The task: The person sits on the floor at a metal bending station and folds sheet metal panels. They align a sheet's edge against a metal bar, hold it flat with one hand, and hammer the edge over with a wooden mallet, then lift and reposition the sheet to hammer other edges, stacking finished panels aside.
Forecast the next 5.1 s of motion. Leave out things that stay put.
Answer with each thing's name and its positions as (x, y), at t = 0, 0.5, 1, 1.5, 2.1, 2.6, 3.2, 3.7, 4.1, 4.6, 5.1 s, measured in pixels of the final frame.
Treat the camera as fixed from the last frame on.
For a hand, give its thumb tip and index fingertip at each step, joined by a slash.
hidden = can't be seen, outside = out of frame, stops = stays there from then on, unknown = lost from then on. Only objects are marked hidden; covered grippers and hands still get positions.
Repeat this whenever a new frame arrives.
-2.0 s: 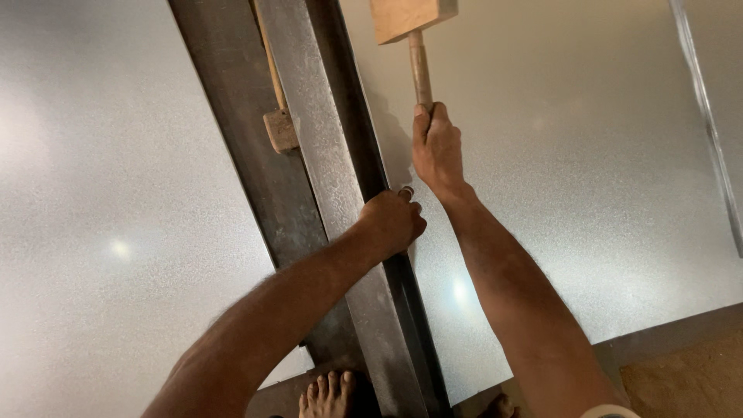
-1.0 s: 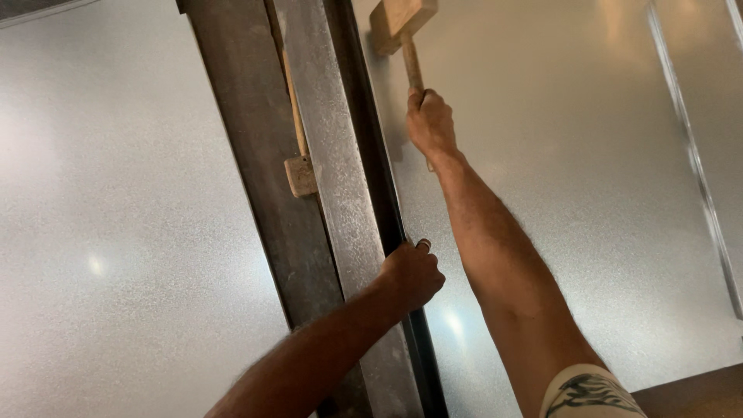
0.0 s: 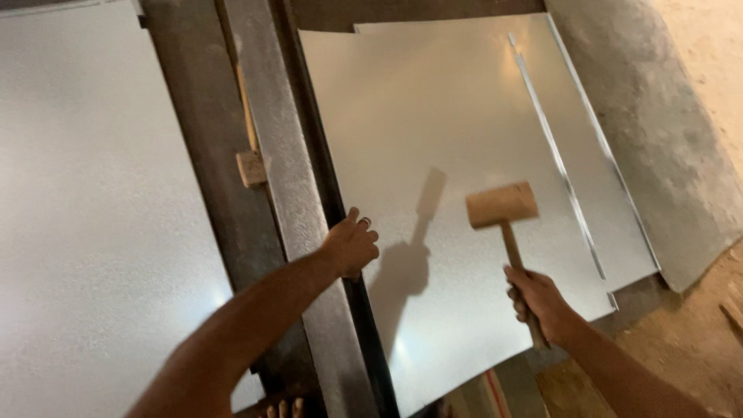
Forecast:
large wooden mallet: (506, 225) (620, 384) (615, 380) (615, 380) (615, 380) (615, 380) (615, 380) (615, 380) (615, 380) (615, 380) (607, 386)
metal sheet with folded edges: (447, 192) (479, 232) (412, 241) (387, 211) (319, 177) (338, 164) (445, 209) (463, 197) (464, 189) (460, 183) (429, 204)
left hand: (355, 284)/(363, 263) (398, 318)/(396, 317) (255, 317)/(267, 315) (268, 246)/(281, 242) (315, 322)/(315, 319) (220, 320)/(219, 315) (346, 289)/(355, 264) (339, 244)/(343, 225) (342, 257)/(342, 229) (345, 259)/(344, 238) (332, 261)/(335, 235)
right hand: (507, 267)/(511, 284) (601, 381)/(631, 404) (527, 301)/(541, 293) (499, 317)/(497, 312) (421, 366)/(414, 348) (469, 302)/(465, 292) (411, 377)/(417, 371) (366, 328)/(372, 328) (363, 318)/(363, 311) (411, 322)/(415, 319) (565, 397)/(572, 417)

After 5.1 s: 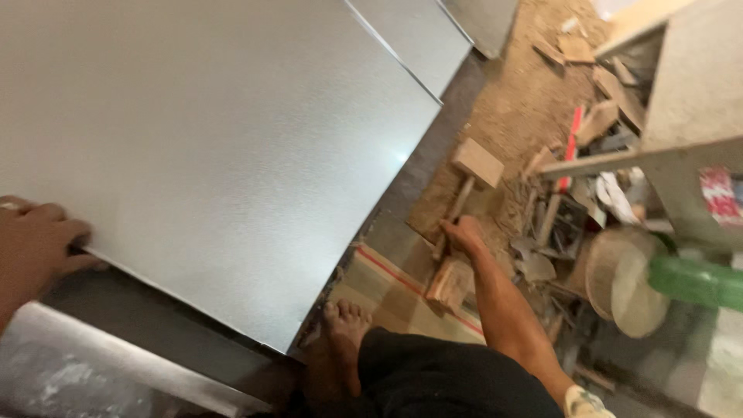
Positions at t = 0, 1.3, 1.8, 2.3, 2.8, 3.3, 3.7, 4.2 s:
large wooden mallet: (470, 181) outside outside outside outside outside outside (8, 127)
metal sheet with folded edges: (186, 116) (116, 50) (114, 51) (102, 54) (93, 48) (96, 53) (102, 57) (115, 61)
left hand: (106, 269)/(83, 236) (83, 248)/(82, 229) (70, 252)/(80, 229) (67, 255)/(72, 230) (61, 256)/(81, 222) (69, 246)/(77, 232) (67, 243)/(69, 229) (76, 236)/(75, 227)
right hand: (442, 214)/(455, 224) outside outside outside outside outside/(31, 134) (65, 162)/(89, 174) (118, 187)/(138, 198)

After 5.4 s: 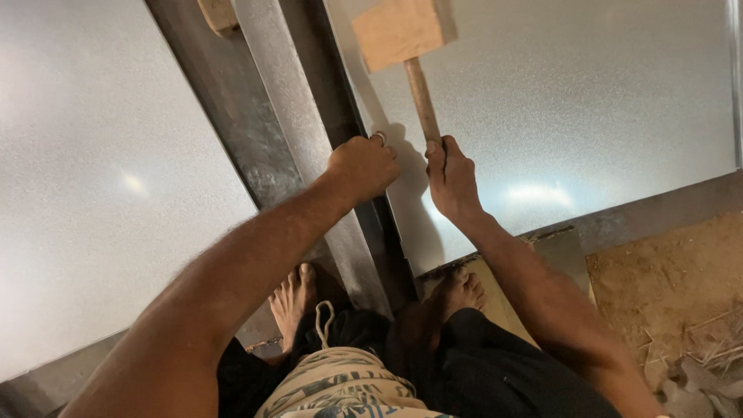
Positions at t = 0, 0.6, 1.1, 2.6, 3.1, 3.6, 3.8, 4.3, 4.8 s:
large wooden mallet: (411, 63) (440, 100) (423, 146) (433, 274) (437, 281) (580, 276) (593, 278) (588, 267) (588, 267)
metal sheet with folded edges: (540, 75) (544, 108) (543, 127) hidden hidden (463, 166) (463, 93) (492, 54) (637, 68)
left hand: (374, 183)/(371, 174) (387, 219)/(388, 214) (394, 232)/(394, 227) unknown
right hand: (428, 146)/(428, 159) (443, 184)/(439, 195) (446, 214)/(443, 225) (455, 323)/(464, 306) (460, 324)/(466, 325) (541, 320)/(525, 332) (550, 295)/(570, 291) (551, 224)/(548, 214) (689, 185)/(691, 180)

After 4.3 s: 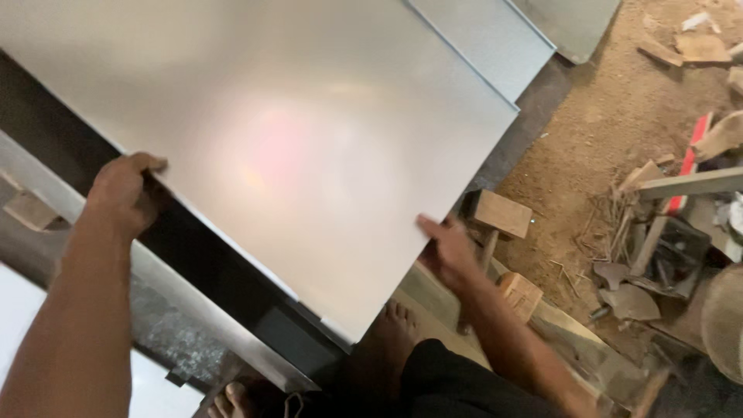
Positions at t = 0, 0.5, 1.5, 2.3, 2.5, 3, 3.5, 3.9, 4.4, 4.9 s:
metal sheet with folded edges: (267, 110) (400, 70) (391, 116) (328, 28) stops
flat notched metal sheet: (17, 319) (17, 319) (17, 319) (17, 319) (17, 319) outside outside outside (59, 342) (61, 319)
left hand: (158, 152)/(161, 159) (241, 67)/(234, 63) (261, 198)/(270, 169) outside outside outside outside outside outside outside
right hand: (423, 212)/(422, 206) (497, 124)/(498, 120) (438, 224)/(447, 222) (438, 279)/(445, 262) (310, 301)/(317, 292) (138, 336)/(154, 321) (122, 371)/(126, 344) (128, 341)/(121, 306) (225, 259)/(262, 261) (294, 240)/(307, 244)

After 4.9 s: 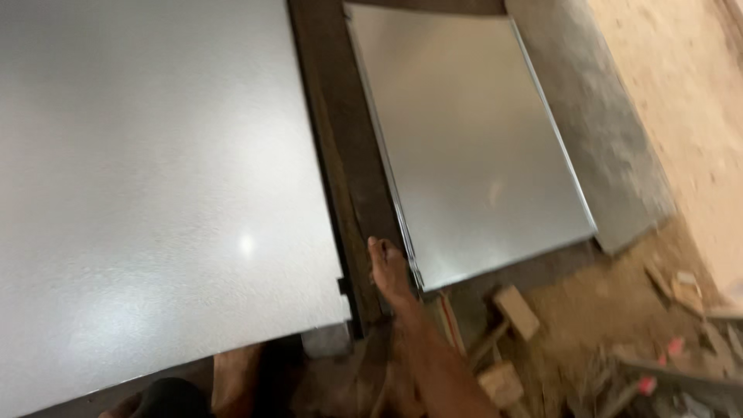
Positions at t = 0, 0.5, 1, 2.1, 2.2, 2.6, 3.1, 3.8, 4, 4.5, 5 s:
large wooden mallet: (507, 323) (516, 337) (516, 311) (398, 332) (399, 330) (391, 325) (390, 324) (398, 332) (456, 328) (412, 316) (379, 337)
flat notched metal sheet: (145, 186) (158, 213) (158, 213) (199, 286) (199, 285) (180, 276) (161, 266) (141, 247) (133, 245) (127, 223) (128, 205)
left hand: (133, 349)/(141, 364) (244, 347)/(236, 324) (402, 295)/(414, 296) (330, 305)/(329, 315) (330, 305)/(329, 316) (329, 306)/(328, 317) (325, 308)/(323, 316) (321, 310)/(320, 318) stops
right hand: (372, 241)/(371, 251) (469, 352)/(480, 349) (475, 346)/(482, 334) (409, 375)/(406, 386) (410, 375)/(412, 369) (398, 371)/(414, 351) (394, 370)/(405, 360) (394, 370)/(406, 355) (418, 354)/(407, 367) (391, 352)/(387, 375) (397, 367)/(415, 352)

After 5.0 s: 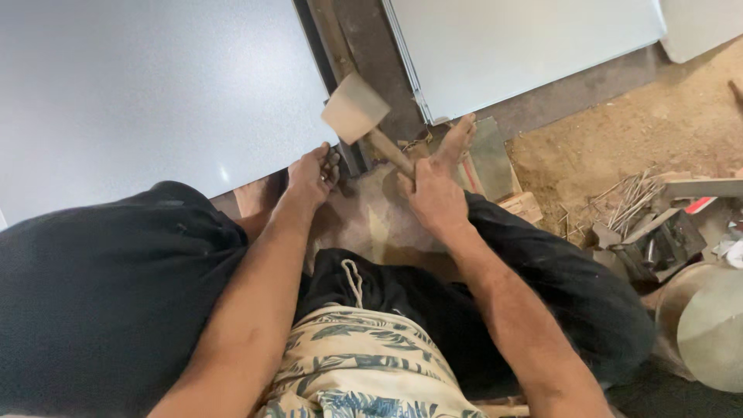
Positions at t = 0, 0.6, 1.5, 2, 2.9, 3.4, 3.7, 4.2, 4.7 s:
large wooden mallet: (371, 132) (379, 13) (415, 14) outside outside outside outside outside outside
flat notched metal sheet: (151, 87) outside outside outside outside outside outside outside outside
left hand: (328, 138)/(328, 145) outside outside outside outside outside outside outside outside
right hand: (404, 178)/(424, 167) (430, 48)/(430, 45) (466, 33)/(482, 45) outside outside outside outside outside outside

